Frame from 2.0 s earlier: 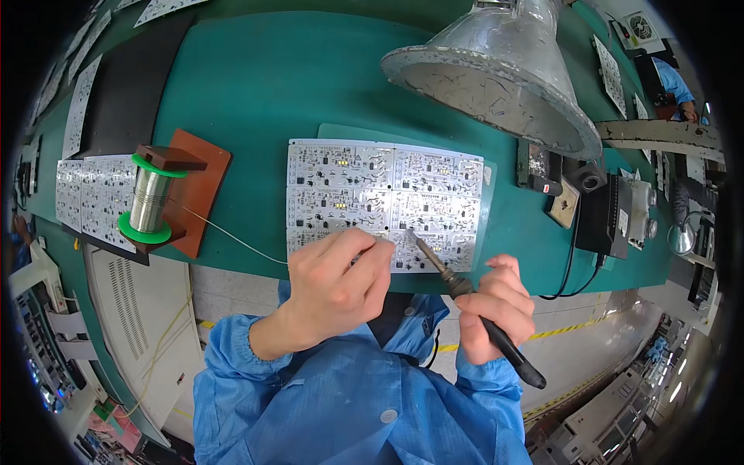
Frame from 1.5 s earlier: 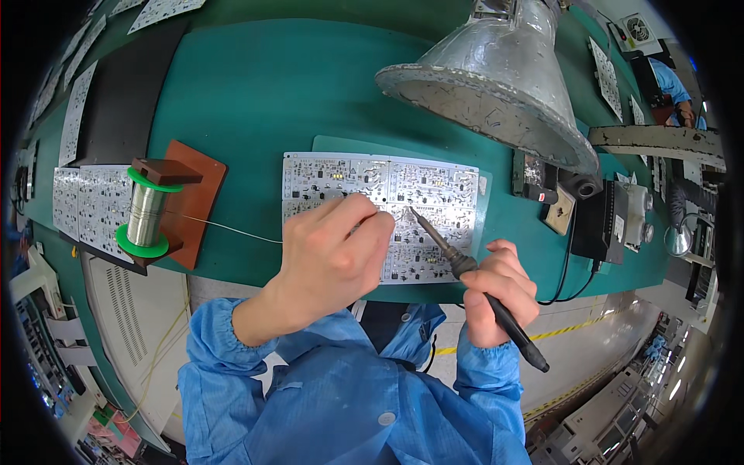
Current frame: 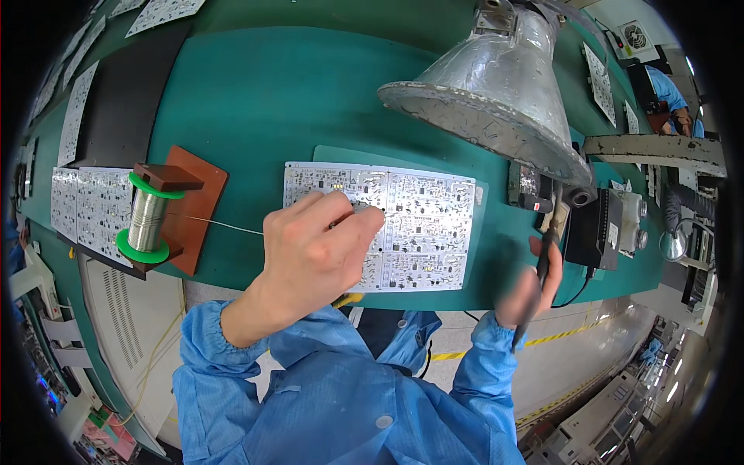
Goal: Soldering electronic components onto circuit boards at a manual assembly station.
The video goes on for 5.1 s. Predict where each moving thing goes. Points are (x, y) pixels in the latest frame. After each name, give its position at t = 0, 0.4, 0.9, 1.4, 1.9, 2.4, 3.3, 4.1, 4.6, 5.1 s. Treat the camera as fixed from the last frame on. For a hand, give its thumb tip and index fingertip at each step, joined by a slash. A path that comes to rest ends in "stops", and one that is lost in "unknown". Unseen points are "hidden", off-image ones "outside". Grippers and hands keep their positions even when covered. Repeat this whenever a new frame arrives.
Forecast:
soldering iron: (544, 262) (496, 271) (478, 259) (481, 257) (481, 239) (479, 231) (471, 242) (531, 247) stops
solder wire: (228, 226) (238, 218) (243, 215) (240, 214) (238, 206) (238, 206) (242, 200) (274, 196) (202, 257) (199, 256)
left hand: (362, 226)/(372, 222) (380, 223)/(381, 221) (378, 222)/(380, 220) (376, 223)/(387, 217) (372, 191)/(377, 188) (374, 188)/(378, 188) (375, 187)/(379, 186) (262, 212)/(267, 198) (254, 223)/(267, 213) (267, 225)/(273, 212)
right hand: (533, 270)/(551, 242) (493, 287)/(496, 269) (473, 278)/(473, 258) (485, 272)/(476, 252) (475, 255)/(475, 233) (473, 243)/(470, 222) (453, 255)/(456, 234) (519, 250)/(533, 226) (515, 249)/(529, 228) (526, 247)/(539, 226)

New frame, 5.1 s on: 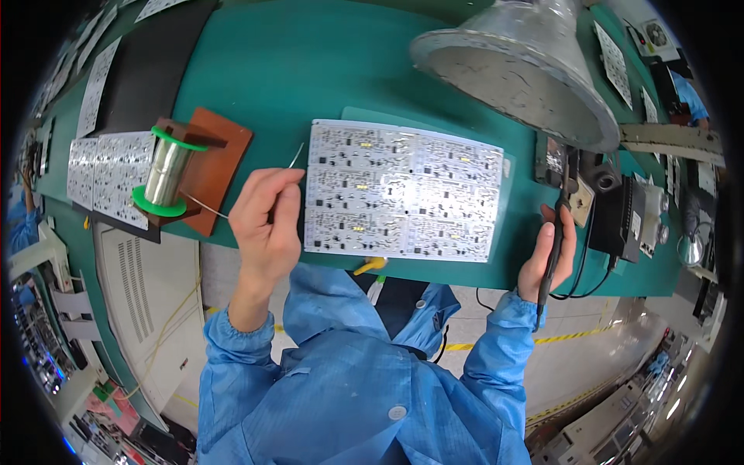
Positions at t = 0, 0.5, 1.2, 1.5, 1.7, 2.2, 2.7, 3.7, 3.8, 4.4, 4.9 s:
soldering iron: (558, 230) (537, 217) (555, 254) (555, 258) (553, 261) (550, 264) (551, 264) (556, 251) stops
white circuit board panel: (406, 193) (404, 188) (438, 256) (447, 263) (440, 265) (429, 272) (431, 287) (458, 273) (452, 269) (439, 249) (432, 239)
left hand: (289, 185)/(297, 173) (315, 182)/(312, 170) (324, 245)/(288, 227) (331, 249)/(297, 232) (321, 219)/(291, 171) (333, 239)/(303, 188) (369, 280)/(336, 238) (411, 263)/(385, 226) (403, 255)/(376, 218) (353, 212)/(331, 175) (349, 209)/(324, 159)
right hand: (551, 227)/(564, 207) (502, 222)/(540, 195) (537, 288)/(563, 240) (515, 284)/(559, 252) (520, 295)/(554, 254) (516, 306)/(550, 268) (528, 301)/(552, 264) (545, 279)/(560, 248) (543, 278)/(559, 247) (533, 281)/(559, 247) (525, 280)/(556, 246)

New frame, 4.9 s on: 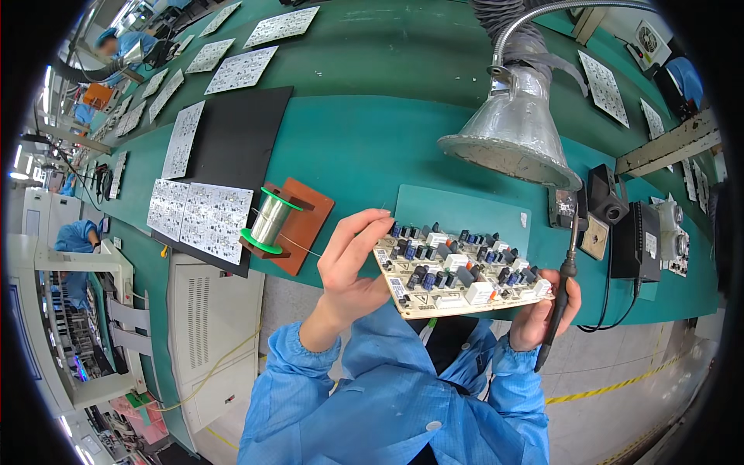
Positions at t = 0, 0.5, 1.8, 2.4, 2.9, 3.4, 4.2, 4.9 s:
soldering iron: (565, 279) hidden (574, 318) (569, 318) (577, 311) (573, 302) (543, 278) (529, 230)
solder wire: (305, 250) (305, 250) (305, 250) (305, 250) (305, 250) (305, 250) (322, 234) (353, 213)
white circuit board panel: (460, 271) (458, 270) (440, 290) (433, 292) (456, 296) (462, 274) (455, 274) (455, 274)
left hand: (406, 255)/(389, 220) (410, 258)/(385, 223) (368, 258)/(357, 231) (365, 258)/(354, 232) (412, 288)/(377, 247) (421, 246)/(400, 239) (396, 227)/(396, 223) (448, 219)/(443, 219)

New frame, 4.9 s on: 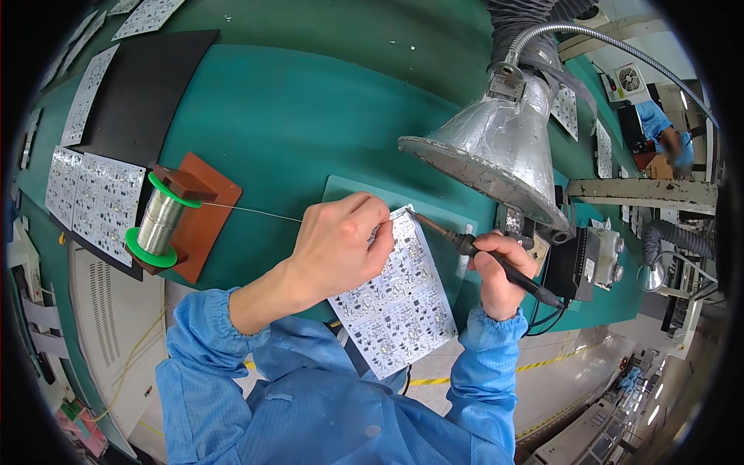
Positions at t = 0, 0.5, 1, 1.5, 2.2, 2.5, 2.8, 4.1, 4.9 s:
soldering iron: (479, 250) (482, 249) (482, 249) (464, 275) (450, 284) (455, 289) stops
solder wire: (267, 213) (267, 212) (269, 208) (269, 207) (271, 203) (254, 214) (249, 217) stops
left hand: (386, 225)/(380, 225) (386, 224)/(383, 226) (387, 221)/(387, 220) (385, 220)/(382, 220) (390, 217)/(384, 217) (390, 215)/(386, 215) (398, 235)/(403, 218) (403, 235)/(410, 221) unknown
right hand: (478, 258)/(476, 244) (484, 257)/(478, 240) (483, 258)/(478, 242) (456, 279)/(464, 268) (441, 288)/(449, 274) (432, 310)/(451, 287) (419, 310)/(451, 285) (443, 308)/(454, 287) (442, 313)/(449, 294)

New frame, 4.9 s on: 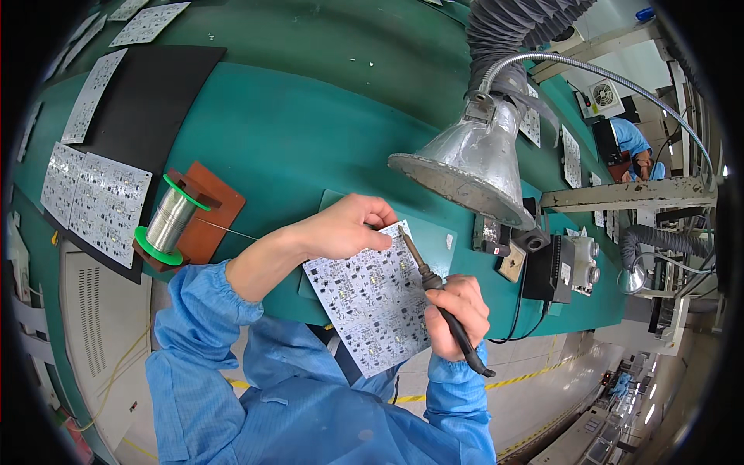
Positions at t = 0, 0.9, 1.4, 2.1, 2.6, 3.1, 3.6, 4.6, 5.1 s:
soldering iron: (438, 293) (483, 291) (469, 300) (538, 359) (537, 367) (490, 284) (460, 265) (469, 319) (462, 307)
white circuit board panel: hidden (371, 296) (372, 297) (458, 321) (437, 312) (454, 334) (437, 337) (253, 185) (260, 156)
right hand: (429, 313)/(434, 294) (473, 287)/(487, 269) (450, 323)/(466, 297) (497, 362)/(527, 369) (492, 363)/(527, 373) (458, 305)/(479, 289) (423, 282)/(436, 267) (443, 335)/(468, 318) (438, 320)/(459, 309)

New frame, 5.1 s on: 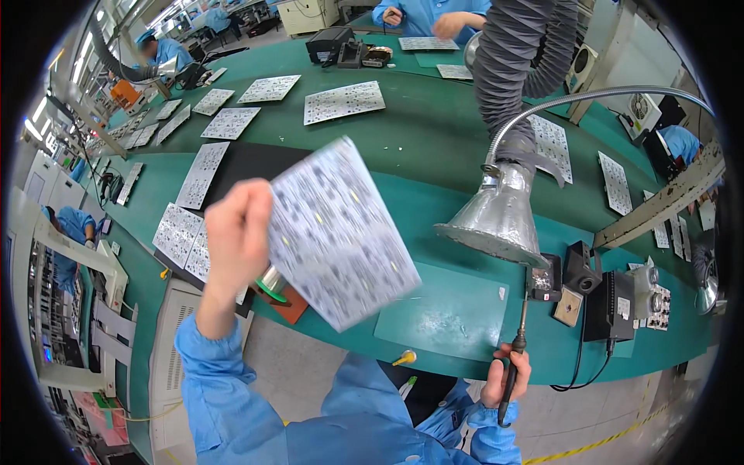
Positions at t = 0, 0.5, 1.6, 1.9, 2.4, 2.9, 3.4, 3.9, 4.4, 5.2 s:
soldering iron: (516, 351) (510, 349) hidden hidden (577, 151) (649, 360) (594, 381) (522, 406) (534, 399) (467, 343)
solder wire: (345, 293) (345, 293) (345, 293) (345, 293) (345, 293) (345, 293) (345, 293) (345, 293) (345, 293) (342, 338)
white circuit board panel: (337, 232) (383, 130) (396, 141) (386, 143) (393, 141) (380, 140) stops
white circuit board panel: (551, 148) (551, 148) (551, 148) (551, 148) (593, 186) (641, 246) (520, 399) (494, 342) (499, 315) (438, 315)
left hand: (265, 194)/(270, 195) (330, 116)/(338, 125) (416, 158)/(387, 138) (410, 158)/(380, 141) (419, 156)/(389, 137) (410, 111)/(370, 95) (484, 402)/(514, 373) (427, 356)/(435, 335) (417, 311)/(415, 292) (412, 398)/(412, 398)
right hand: (495, 364)/(513, 352) (493, 360)/(507, 349) (549, 184)/(547, 162) (537, 175)/(544, 156) (571, 172)/(568, 144) (664, 326)/(678, 316) (568, 409)/(585, 396) (485, 410)/(531, 369) (509, 373)/(535, 362) (463, 360)/(457, 346)

